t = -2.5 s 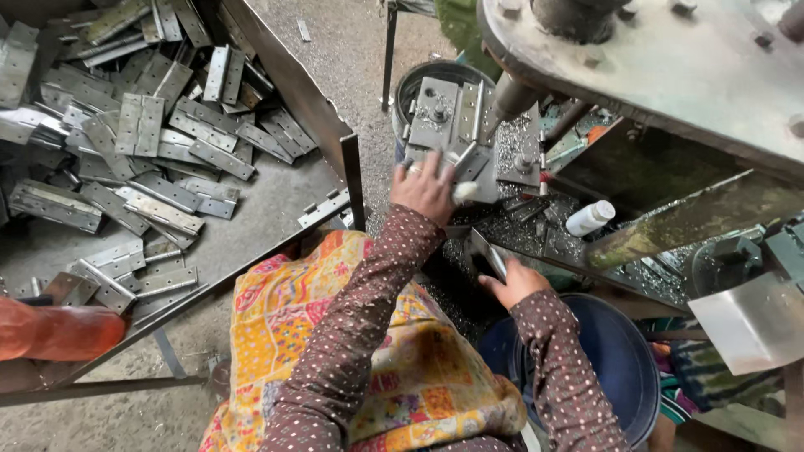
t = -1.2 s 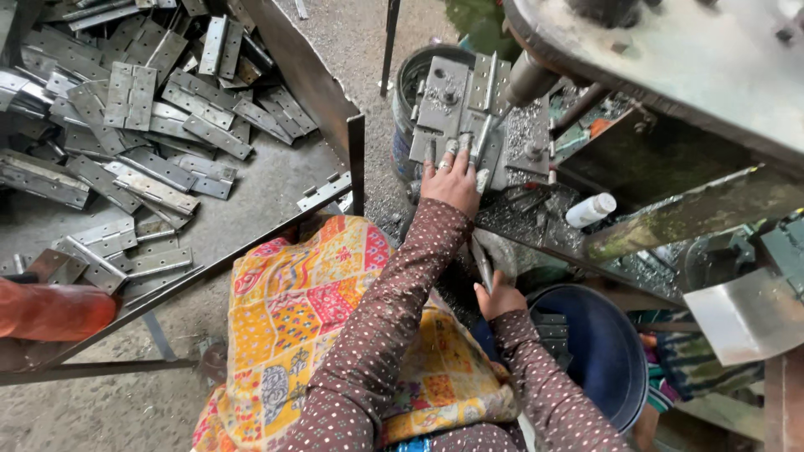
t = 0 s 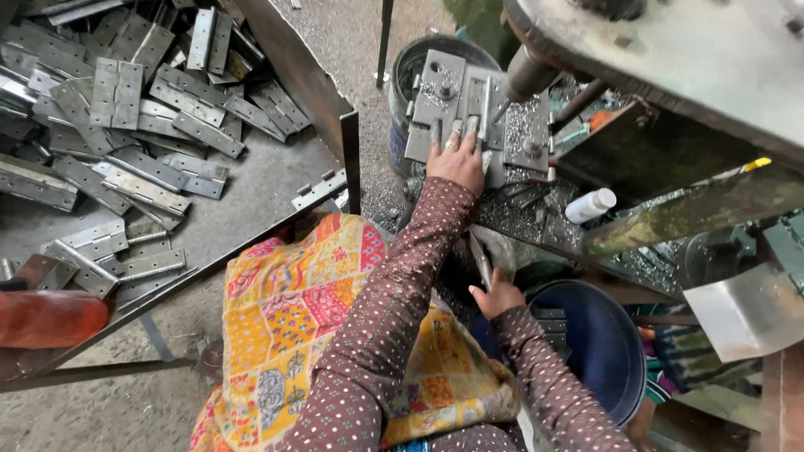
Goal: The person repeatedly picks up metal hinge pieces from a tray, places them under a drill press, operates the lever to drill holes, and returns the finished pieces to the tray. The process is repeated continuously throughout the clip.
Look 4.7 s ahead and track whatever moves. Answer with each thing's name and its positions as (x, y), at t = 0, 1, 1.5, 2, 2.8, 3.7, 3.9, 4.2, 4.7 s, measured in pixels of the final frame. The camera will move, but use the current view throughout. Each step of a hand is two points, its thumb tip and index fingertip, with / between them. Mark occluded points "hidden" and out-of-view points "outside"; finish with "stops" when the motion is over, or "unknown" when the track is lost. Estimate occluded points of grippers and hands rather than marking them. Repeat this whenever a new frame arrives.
metal drill press lever: (480, 259) (497, 257) (495, 256) (496, 256) (486, 253) (484, 247) (487, 246) (481, 259) (483, 260)
steel hinge: (481, 107) (489, 180) (441, 139) (481, 150) (480, 124) (484, 110) (483, 109) (485, 111) (488, 93)
left hand: (475, 162)/(475, 147) (473, 211)/(477, 191) (473, 171)/(480, 148) (469, 185)/(464, 167) (473, 160)/(467, 146) (477, 165)/(474, 150) (477, 163)/(474, 149) (477, 164)/(476, 149) (478, 149)/(475, 140)
right hand: (469, 293)/(495, 276) (515, 242)/(534, 234) (526, 244)/(541, 238) (516, 248)/(529, 242) (477, 280)/(503, 263) (483, 277)/(508, 265) (481, 276)/(507, 266) (475, 289)/(497, 272) (472, 285)/(493, 275)

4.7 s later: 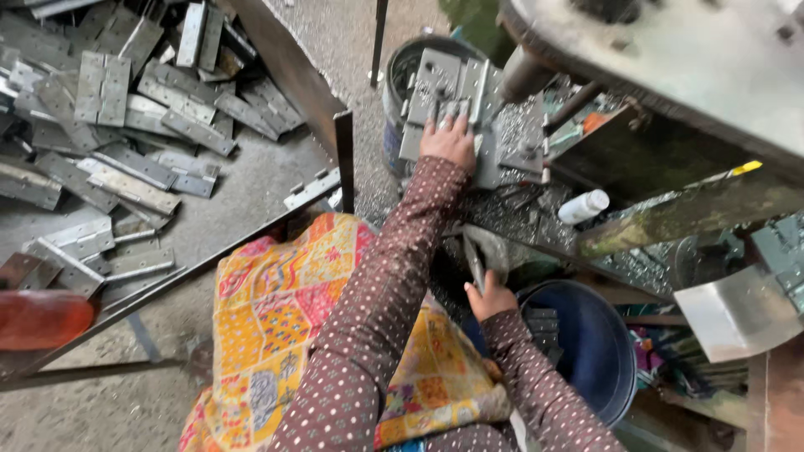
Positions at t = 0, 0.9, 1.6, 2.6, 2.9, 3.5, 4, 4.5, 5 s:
metal drill press lever: (474, 260) (491, 226) (488, 245) (480, 251) (472, 263) (479, 259) (485, 248) stops
steel hinge: (190, 175) (200, 133) (457, 168) (479, 145) (465, 156) (479, 134) (484, 114) (484, 98) (482, 115)
left hand: (469, 148)/(466, 140) (210, 166)/(230, 150) (454, 201)/(456, 196) (471, 188)/(463, 183) (462, 178)/(454, 172) (463, 165)/(460, 157) (474, 157)/(472, 150) (471, 144)/(470, 135) (469, 169)/(470, 162)
right hand: (463, 285)/(484, 274) (497, 264)/(518, 265) (482, 271)/(510, 265) (475, 276)/(502, 263) (466, 285)/(487, 270) (472, 283)/(496, 273) (481, 276)/(505, 267) (482, 275)/(508, 268) (494, 258)/(512, 251)

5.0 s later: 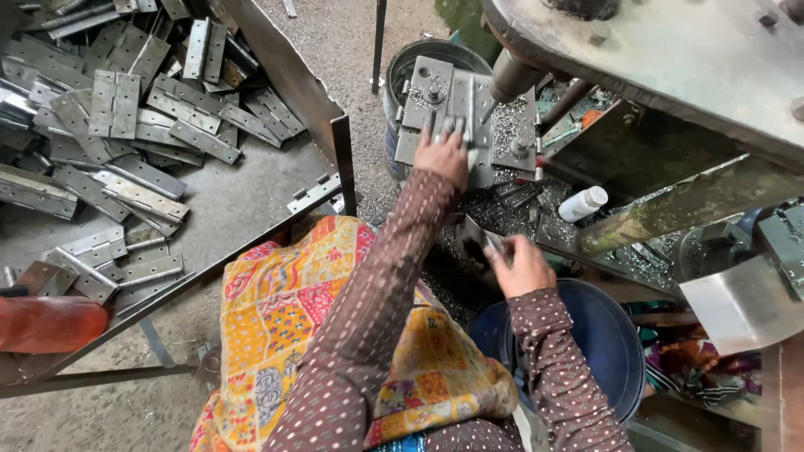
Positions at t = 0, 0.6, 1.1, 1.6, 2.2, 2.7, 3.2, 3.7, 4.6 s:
metal drill press lever: (486, 241) (490, 247) (488, 249) (475, 254) (474, 245) (474, 254) (474, 254) (476, 261) (501, 227)
steel hinge: (470, 110) (482, 139) (469, 152) (472, 141) (463, 124) (467, 119) (473, 102) (472, 92) (475, 84)
steel hinge: (146, 177) (146, 177) (146, 177) (146, 177) (146, 177) (146, 177) (146, 177) (146, 177) (122, 174)
left hand: (463, 165)/(464, 158) (488, 158)/(486, 154) (456, 185)/(449, 169) (458, 172)/(456, 155) (464, 156)/(454, 149) (457, 161)/(456, 148) (467, 160)/(462, 145) (464, 139)/(463, 124) (177, 175)/(151, 166)
right hand: (489, 253)/(508, 246) (511, 232)/(530, 225) (501, 238)/(517, 231) (465, 283)/(493, 262) (473, 274)/(500, 255) (467, 283)/(493, 262) (465, 286)/(493, 263) (468, 282)/(491, 265) (506, 272)/(524, 270)

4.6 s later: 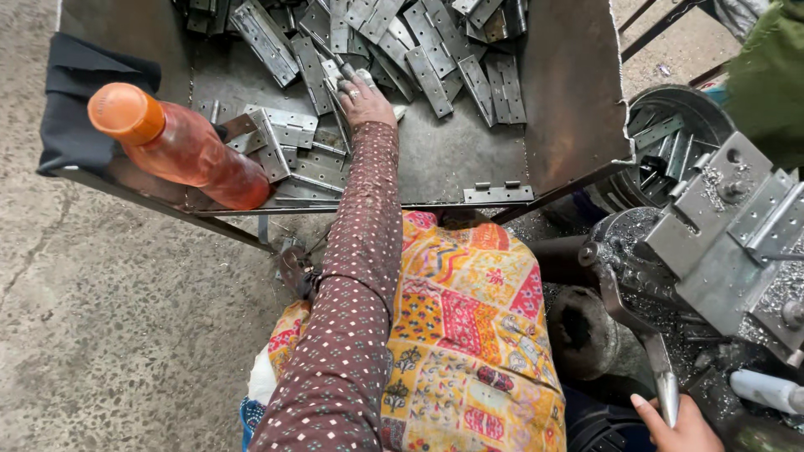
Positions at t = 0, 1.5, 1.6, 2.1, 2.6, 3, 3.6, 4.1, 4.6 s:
metal drill press lever: (653, 349) (651, 350) (649, 351) (638, 349) (641, 354) (629, 348) (630, 348) (628, 342) (610, 356)
steel hinge: (342, 73) (408, 69) (464, 78) (747, 252) (765, 288) (791, 286) (796, 267) (787, 255) (782, 262)
left hand: (376, 96)/(361, 75) (373, 32)/(348, 19) (423, 40)/(401, 17) (657, 238)/(634, 206) (686, 289)/(671, 241) (698, 290)/(701, 259) (696, 272)/(700, 252) (689, 263)/(683, 249) (690, 268)/(688, 251)
right hand: (629, 397)/(646, 407) (630, 386)/(653, 392) (628, 379)/(656, 386) (616, 375)/(643, 384) (617, 378)/(652, 386) (607, 372)/(638, 381) (603, 372)/(639, 378) (601, 365)/(636, 369) (589, 375)/(623, 375)

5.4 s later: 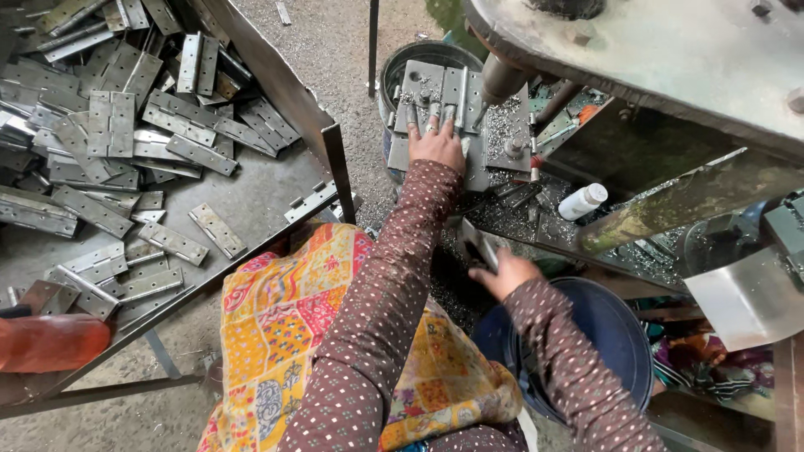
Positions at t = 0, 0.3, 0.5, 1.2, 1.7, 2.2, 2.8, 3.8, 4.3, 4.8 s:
metal drill press lever: (480, 246) (475, 260) (482, 237) (488, 246) (485, 242) (486, 249) (483, 246) (485, 241) (482, 250) (488, 261)
steel hinge: (461, 99) (462, 96) (461, 116) (433, 144) (444, 145) (466, 146) (465, 126) (466, 116) (465, 114) (465, 93)
left hand: (458, 152)/(455, 148) (458, 145)/(455, 141) (465, 164)/(459, 157) (468, 175)/(469, 154) (427, 147)/(404, 113) (469, 193)/(457, 171) (460, 165)/(455, 158) (459, 161)/(455, 151) (460, 160)/(456, 148) (457, 155)/(455, 148)
right hand: (474, 275)/(503, 258) (466, 286)/(492, 268) (485, 251)/(505, 241) (505, 236)/(524, 227) (503, 234)/(519, 227) (485, 267)/(509, 250) (480, 270)/(503, 249) (479, 270)/(504, 258) (478, 275)/(504, 257) (478, 285)/(498, 272)

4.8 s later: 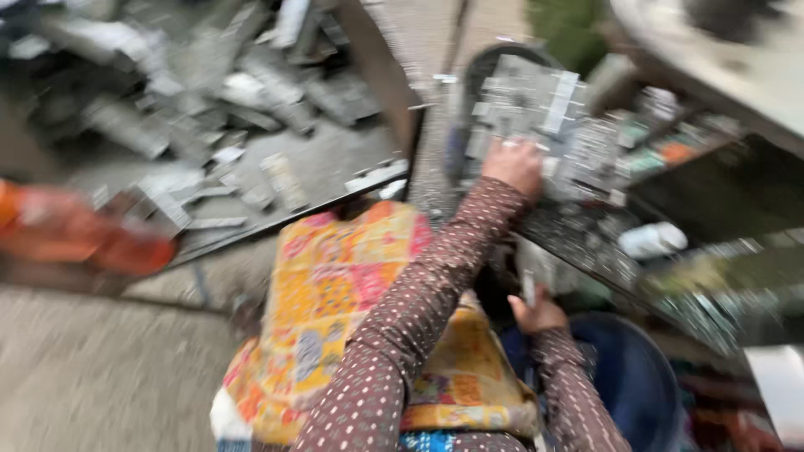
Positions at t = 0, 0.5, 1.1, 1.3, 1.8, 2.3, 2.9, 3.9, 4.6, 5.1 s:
metal drill press lever: (526, 276) (538, 252) (540, 249) (545, 254) (537, 261) (526, 275) (517, 280) (539, 267) (522, 280) (546, 262)
steel hinge with yellowish stain: (284, 182) (273, 162) (291, 161) (317, 148) (561, 174) (568, 159) (566, 160) (577, 129) (580, 112) (561, 167)
left hand: (535, 163)/(534, 156) (290, 171)/(279, 159) (287, 168)/(276, 158) (313, 157)/(291, 141) (545, 202)/(522, 179) (540, 181)/(533, 162) (537, 179)/(536, 164) (550, 176)/(545, 167) (546, 155)/(544, 146) (528, 222)/(535, 198)
right hand: (510, 296)/(533, 290) (531, 285)/(556, 291) (528, 279)/(550, 282) (532, 282)/(555, 284) (527, 285)/(555, 282) (517, 297)/(541, 302) (508, 298)/(536, 286) (525, 293)/(554, 288) (510, 302)/(535, 297) (552, 271)/(574, 264)

